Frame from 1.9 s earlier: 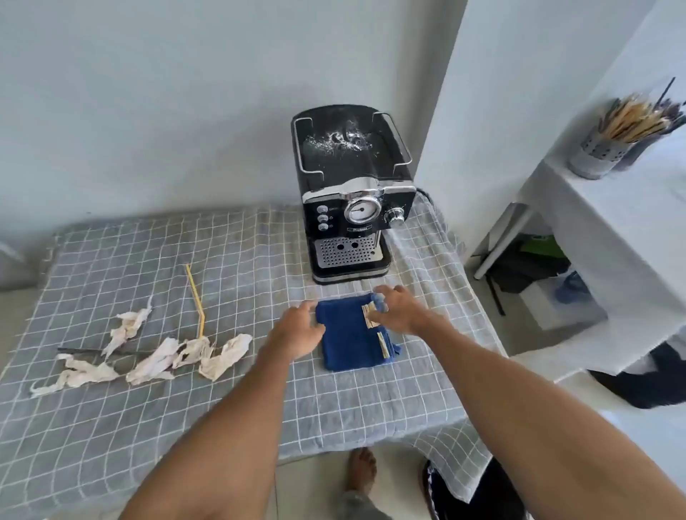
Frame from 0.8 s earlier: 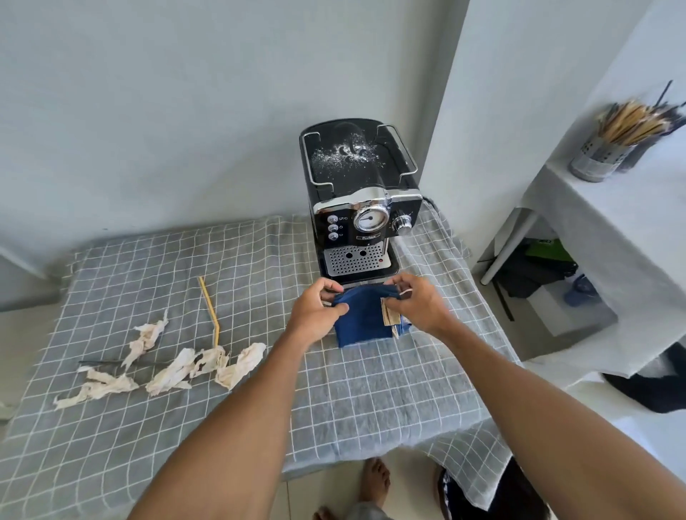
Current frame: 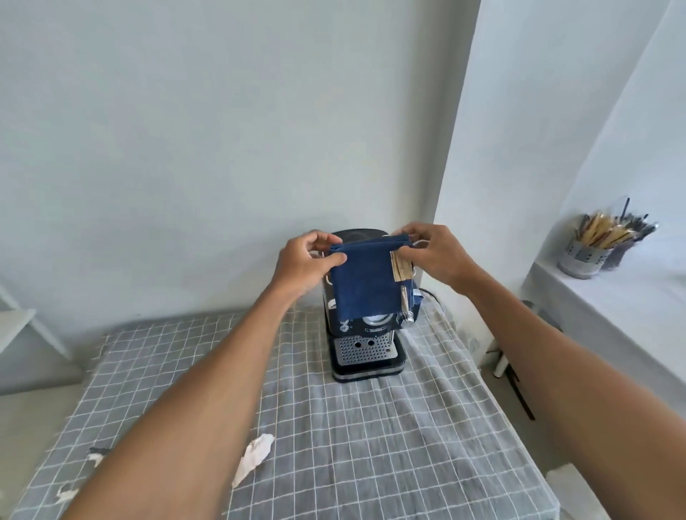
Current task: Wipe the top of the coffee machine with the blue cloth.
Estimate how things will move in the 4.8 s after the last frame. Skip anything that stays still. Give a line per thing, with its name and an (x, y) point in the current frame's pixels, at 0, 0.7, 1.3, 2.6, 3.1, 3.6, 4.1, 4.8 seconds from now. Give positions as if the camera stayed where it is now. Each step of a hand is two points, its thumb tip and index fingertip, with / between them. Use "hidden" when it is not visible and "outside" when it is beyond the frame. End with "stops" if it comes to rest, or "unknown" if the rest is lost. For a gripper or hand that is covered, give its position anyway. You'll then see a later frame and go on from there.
blue cloth: (370, 279) (356, 267) (353, 261) (358, 246) (362, 250) (359, 255) (358, 239) (366, 264)
left hand: (347, 257)/(342, 245) (323, 237)/(324, 242) (320, 243)/(318, 241) stops
right hand: (401, 252)/(393, 243) (343, 259)/(343, 245) (342, 258)/(343, 240) (345, 246)/(361, 227) (345, 250)/(362, 232) (345, 256)/(355, 235) (345, 235)/(363, 223) (353, 261)/(370, 242)

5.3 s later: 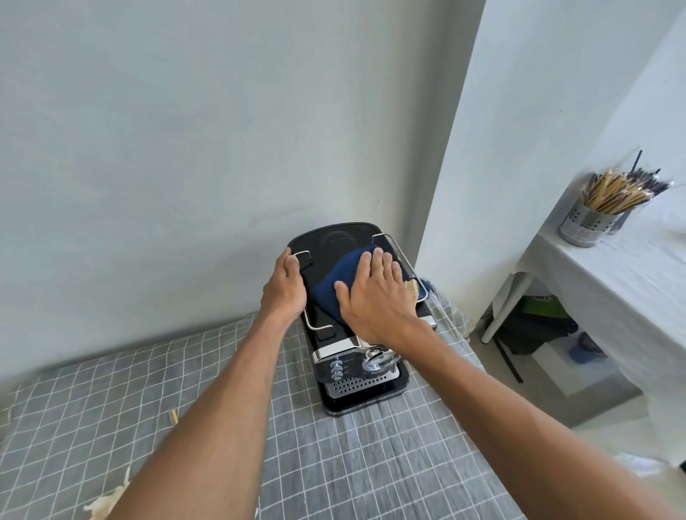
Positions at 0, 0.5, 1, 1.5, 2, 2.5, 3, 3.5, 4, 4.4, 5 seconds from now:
blue cloth: (360, 284) (351, 267) (354, 250) (351, 256) (353, 285) (348, 256) (345, 274) (350, 262) (353, 263) (346, 250) (356, 281)
right hand: (341, 282)/(373, 253) (333, 267)/(336, 237) (331, 242)/(362, 221) (327, 246)/(342, 220) (333, 274)/(335, 242) (335, 237)/(347, 218) (325, 259)/(329, 231) (333, 246)/(358, 226) (334, 272)/(337, 236) (324, 254)/(318, 226) (341, 286)/(336, 252)

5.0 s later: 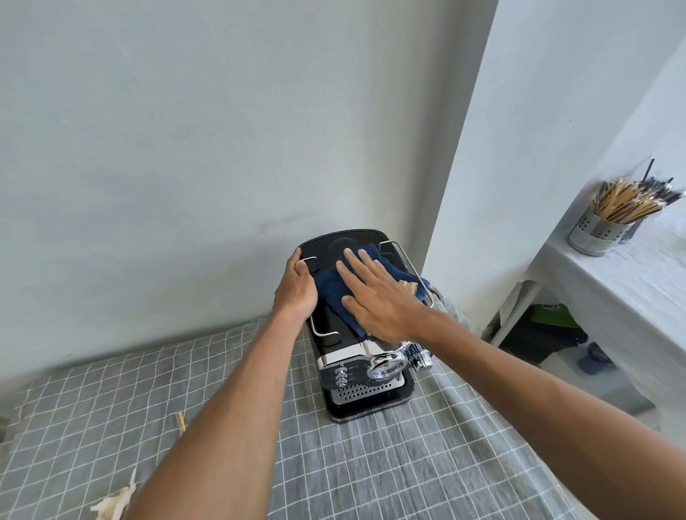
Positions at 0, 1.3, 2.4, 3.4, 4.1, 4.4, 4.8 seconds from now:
blue cloth: (362, 288) (359, 274) (364, 292) (357, 257) (368, 286) (365, 275) (376, 289)
left hand: (296, 261)/(297, 249) (294, 260)/(300, 248) (320, 287)/(297, 267) (305, 285)/(298, 265) (306, 287)/(299, 268) stops
right hand: (347, 293)/(343, 259) (337, 273)/(343, 243) (354, 298)/(347, 263) (338, 255)/(348, 228) (337, 294)/(338, 261) (350, 274)/(352, 243) (346, 291)/(355, 268)

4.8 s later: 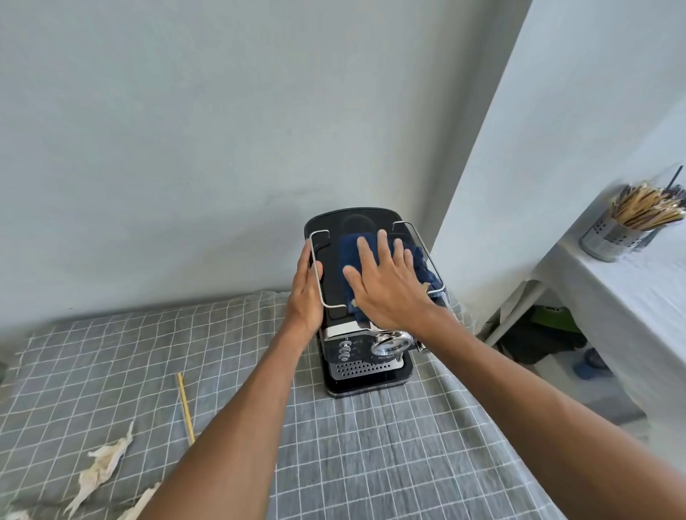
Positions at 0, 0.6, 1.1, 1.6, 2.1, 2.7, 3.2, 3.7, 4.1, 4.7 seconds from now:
blue cloth: (382, 270) (394, 251) (388, 273) (379, 280) (364, 226) (380, 262) (376, 274) (370, 224) (383, 273) (387, 300)
left hand: (314, 263)/(309, 243) (313, 260)/(309, 239) (314, 262)/(310, 242) (315, 263)/(312, 241) (317, 259)/(313, 238) (317, 261)/(312, 239) (319, 262)/(314, 242) (318, 259)/(312, 239) (318, 260)/(312, 240) (344, 250)/(328, 236)
right hand: (351, 269)/(363, 248) (346, 253)/(381, 226) (364, 278)/(370, 246) (364, 295)/(358, 265) (345, 228)/(348, 207) (364, 266)/(363, 236) (363, 291)/(357, 264) (346, 225)/(354, 216) (365, 277)/(366, 255) (401, 263)/(391, 239)

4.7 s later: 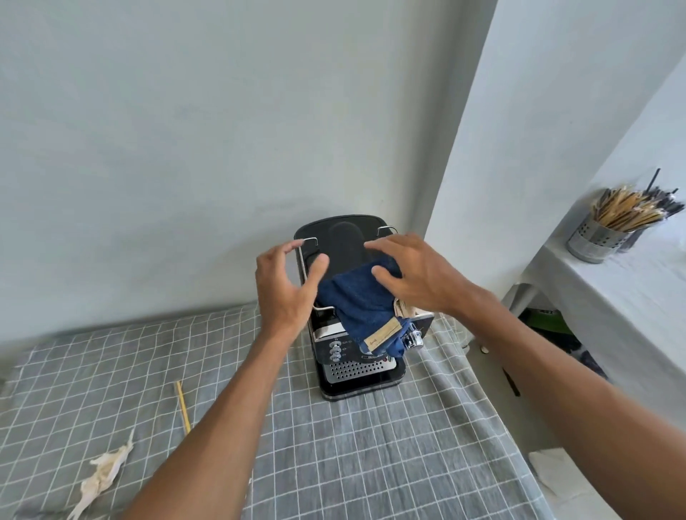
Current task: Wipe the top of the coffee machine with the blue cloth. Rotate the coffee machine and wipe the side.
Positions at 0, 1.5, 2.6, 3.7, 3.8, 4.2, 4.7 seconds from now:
blue cloth: (367, 305) (378, 450) (366, 478) stops
black coffee machine: (359, 311) (359, 311) (359, 311) (360, 312) (360, 311) (351, 314) (328, 324)
left hand: (322, 257)/(308, 245) (328, 413)/(324, 400) (315, 405)/(305, 392) (329, 291)/(323, 268) (324, 293)/(318, 269) (307, 286)/(303, 262) (285, 285)/(278, 262)
right hand: (378, 268)/(369, 246) (428, 416)/(427, 408) (422, 379)/(416, 372) (401, 282)/(410, 252) (402, 282)/(408, 251) (392, 293)/(401, 252) (347, 314)/(365, 287)

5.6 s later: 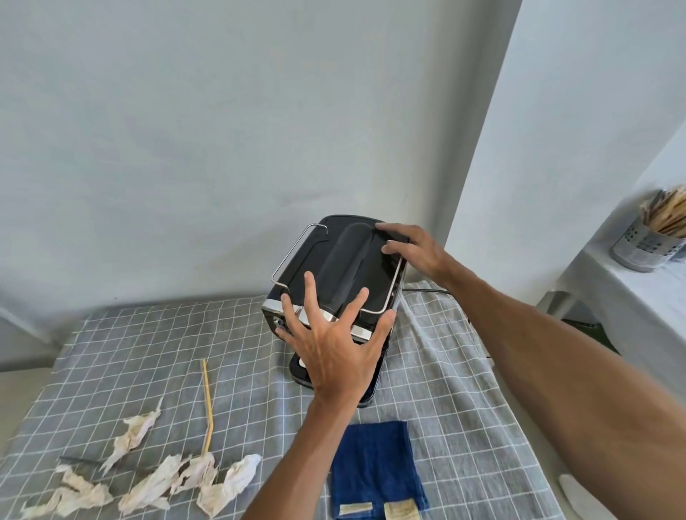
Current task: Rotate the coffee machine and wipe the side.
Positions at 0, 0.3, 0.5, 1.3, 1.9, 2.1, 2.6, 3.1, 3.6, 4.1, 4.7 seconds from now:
blue cloth: (376, 467) (376, 467) (376, 467) (376, 467) (376, 467) (376, 467) (376, 467) (376, 467) (366, 465) (374, 479) (403, 311)
black coffee machine: (341, 303) (338, 302) (337, 303) (334, 304) (320, 304) (312, 306) (310, 318) stops
left hand: (391, 315)/(366, 294) (390, 309)/(366, 292) (386, 309)/(364, 293) (383, 309)/(362, 296) (319, 312)/(312, 289) (293, 307)/(291, 286) (289, 330)/(288, 303) (302, 289)/(306, 277) (295, 296)/(305, 276) (292, 295)/(305, 277) (306, 296)/(306, 271)
right hand: (385, 250)/(375, 231) (380, 246)/(374, 230) (380, 245)/(376, 230) (379, 249)/(371, 226) (360, 260)/(367, 233) (346, 261)/(363, 235) (350, 273)/(370, 249) (362, 386)/(383, 341) (366, 453)/(375, 415) (367, 476)/(379, 441) (379, 313)/(383, 311)

